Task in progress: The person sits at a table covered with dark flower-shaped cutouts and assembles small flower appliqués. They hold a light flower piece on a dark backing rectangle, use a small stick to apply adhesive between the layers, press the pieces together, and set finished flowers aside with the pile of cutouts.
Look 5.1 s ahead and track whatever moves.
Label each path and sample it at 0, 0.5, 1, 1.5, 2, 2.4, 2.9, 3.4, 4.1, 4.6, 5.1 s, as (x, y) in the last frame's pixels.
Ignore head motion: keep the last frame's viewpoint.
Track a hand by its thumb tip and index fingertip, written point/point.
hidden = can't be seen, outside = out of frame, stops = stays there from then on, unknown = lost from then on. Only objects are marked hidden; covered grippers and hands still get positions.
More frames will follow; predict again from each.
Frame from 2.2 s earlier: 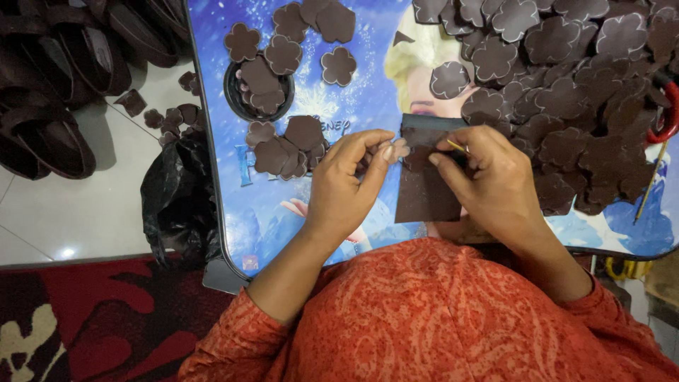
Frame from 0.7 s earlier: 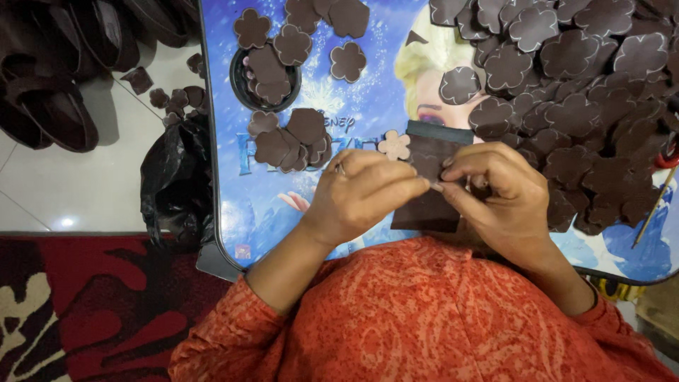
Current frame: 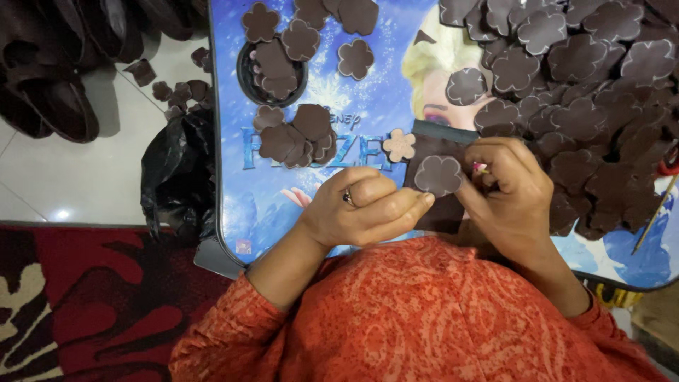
light pink flower template: (400, 145) (400, 145) (402, 143) (396, 158) (453, 192) (462, 168) (499, 167) (489, 161) (445, 152) (439, 158) (435, 161)
thin yellow stick: (481, 168) (460, 173) (418, 148) (424, 162) (471, 205) (489, 181) (530, 183) (506, 168) (474, 148) (468, 157) (469, 162)
dark brown backing rectangle: (439, 176) (439, 176) (439, 176) (439, 176) (439, 176) (439, 176) (436, 174) (440, 153) stops
dark brown flower cutout: (355, 58) (355, 58) (355, 58) (368, 55) (383, 82) (432, 167) (436, 175) (440, 158) stops
left hand: (411, 200)/(429, 200) (177, 93)/(152, 80) (354, 113)/(345, 86) (386, 83)/(368, 61) (376, 90)/(370, 90) (423, 165)/(418, 162) (425, 223)/(435, 155) (435, 203)/(436, 134) (421, 171)/(416, 151) (415, 169)/(419, 152) (415, 170)/(417, 158)
right hand: (451, 170)/(470, 160) (436, 173)/(448, 158) (410, 158)/(416, 125) (409, 162)/(420, 146) (465, 203)/(472, 184) (472, 176)/(482, 169) (508, 170)/(517, 170) (501, 168)/(508, 164) (446, 154)/(461, 136) (438, 158)/(451, 142) (442, 155)/(456, 145)

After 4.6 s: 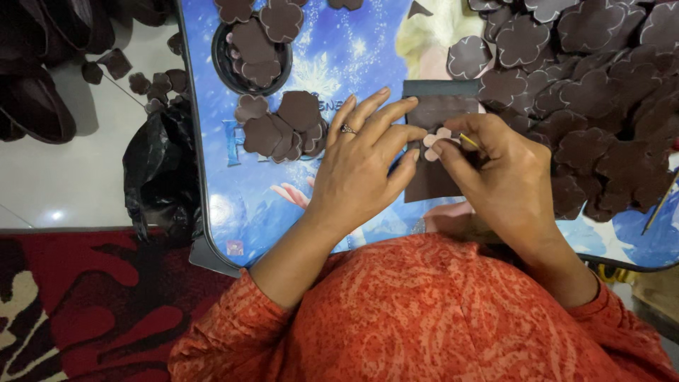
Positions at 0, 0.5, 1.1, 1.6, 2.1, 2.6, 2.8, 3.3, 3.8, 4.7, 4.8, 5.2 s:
thin yellow stick: (469, 140) (471, 145) (466, 145) (495, 166) (476, 161) (477, 161) (476, 161) (475, 163) (471, 163) (486, 166) (483, 163) (477, 163)
left hand: (413, 155)/(417, 137) (413, 156)/(415, 143) (425, 156)/(418, 138) (424, 159)/(421, 139) (422, 160)/(420, 138) (421, 156)/(418, 136) (420, 158)/(417, 138) (422, 159)/(417, 141) (422, 161)/(424, 138) (420, 184)/(434, 151) (421, 183)/(432, 153) (443, 189)/(432, 156)
right hand: (438, 142)/(451, 124) (441, 139)/(456, 128) (438, 135)/(454, 128) (459, 166)/(472, 147) (453, 165)/(460, 145) (449, 166)/(460, 147) (449, 165)/(461, 144) (450, 167)/(461, 146) (447, 165)/(458, 145) (467, 152)/(463, 156) (461, 149)/(457, 153) (457, 154)/(454, 151)

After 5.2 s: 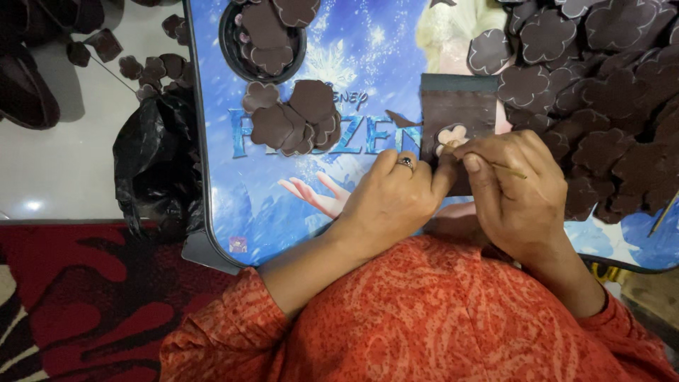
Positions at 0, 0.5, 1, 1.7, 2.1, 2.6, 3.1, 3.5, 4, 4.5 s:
thin yellow stick: (489, 162) (490, 165) (499, 146) (514, 143) (514, 157) (520, 165) (511, 169) (517, 169) (499, 178) (490, 175)
left hand: (450, 188)/(441, 154) (437, 184)/(440, 155) (433, 182)/(437, 156) (428, 176)/(449, 141) (427, 176)/(452, 138) (423, 179)/(453, 139) (423, 177)/(453, 137) (422, 177)/(451, 139) (418, 170)/(449, 139) (420, 159)/(450, 139)
right hand: (468, 152)/(466, 150) (466, 155)/(464, 157) (482, 136)/(475, 138) (497, 128)/(492, 130) (497, 143)/(491, 147) (501, 150)/(495, 156) (494, 156)/(490, 160) (499, 155)/(493, 161) (480, 167)/(479, 173) (470, 161)/(468, 163)

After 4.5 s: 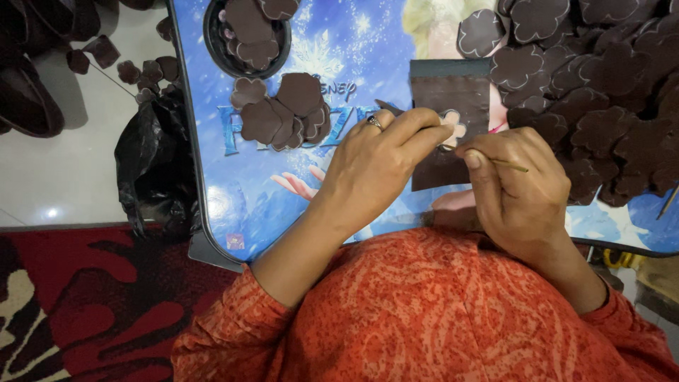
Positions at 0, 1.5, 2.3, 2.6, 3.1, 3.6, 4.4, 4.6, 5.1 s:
light pink flower template: (451, 128) (450, 129) (447, 128) (446, 127) (434, 132) (426, 130) (438, 135) (436, 136) (438, 130)
thin yellow stick: (489, 160) (481, 164) (501, 159) (562, 146) (498, 133) (454, 99) (460, 134) (462, 144) (454, 140)
left hand: (417, 148)/(446, 125) (419, 140)/(444, 125) (424, 140)/(442, 124) (433, 144)/(444, 116) (419, 118)/(417, 91) (427, 143)/(411, 117) (427, 141)/(414, 132) (432, 139)/(421, 129) (324, 94)/(292, 57)
right hand: (468, 148)/(466, 149) (460, 154)/(460, 152) (482, 147)/(480, 149) (544, 129)/(518, 138) (482, 130)/(488, 112) (443, 134)/(458, 100) (637, 62)/(667, 40) (446, 149)/(457, 120) (448, 138)/(456, 123)

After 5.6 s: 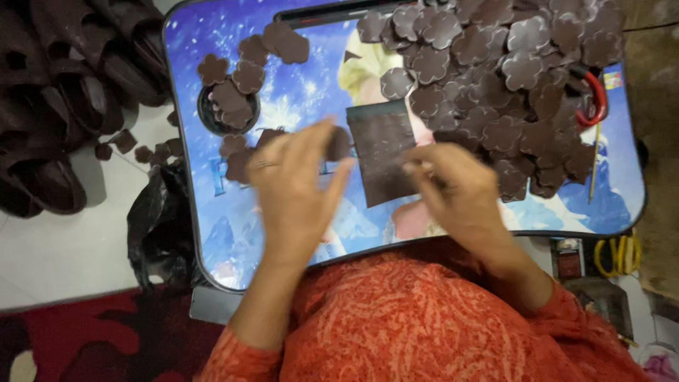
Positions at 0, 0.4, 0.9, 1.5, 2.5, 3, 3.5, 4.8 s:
light pink flower template: (414, 166) (440, 161) (400, 162) stops
thin yellow stick: (440, 165) (471, 163) (433, 144) (427, 141) (415, 153) (447, 156) (427, 167) hidden
dark brown angular cutout: (337, 143) (392, 161) (382, 167) (379, 169) (381, 163) (388, 161) stops
left hand: (351, 167)/(329, 121) (395, 182)/(382, 135) (391, 179)/(382, 151) (389, 180)/(384, 149) (383, 169)/(379, 149) (391, 175)/(382, 158) (388, 174)/(381, 156) (387, 183)/(396, 160)
right hand: (411, 165)/(413, 154) (452, 158)/(447, 140) (410, 157)/(412, 142) (410, 154)/(408, 138) (403, 155)/(401, 138) (427, 158)/(430, 143) (411, 173)/(411, 151) (432, 158)/(426, 151)

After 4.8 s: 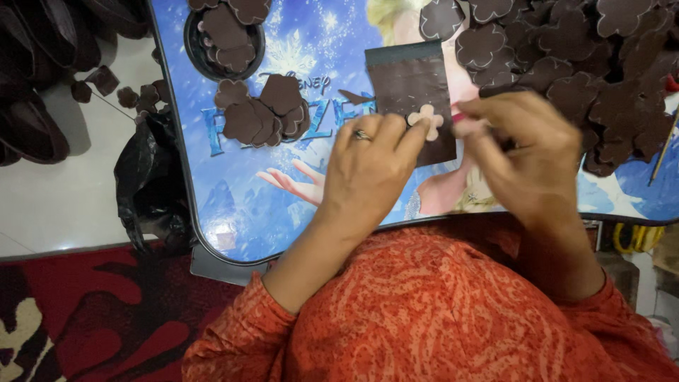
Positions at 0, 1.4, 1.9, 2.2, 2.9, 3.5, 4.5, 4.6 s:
thin yellow stick: hidden (465, 130) (462, 119) (461, 117) (472, 106) (490, 114) stops
left hand: (411, 148)/(425, 120) (421, 162)/(427, 132) (421, 162)/(425, 126) (420, 162)/(426, 124) (421, 161)/(427, 124) (417, 156)/(429, 115) stops
right hand: (469, 121)/(463, 112) (442, 123)/(441, 128) (433, 107)/(436, 118) (434, 105)/(437, 118) (450, 97)/(454, 103) (466, 105)/(467, 116) (469, 106)/(469, 114) (471, 108)/(468, 116)

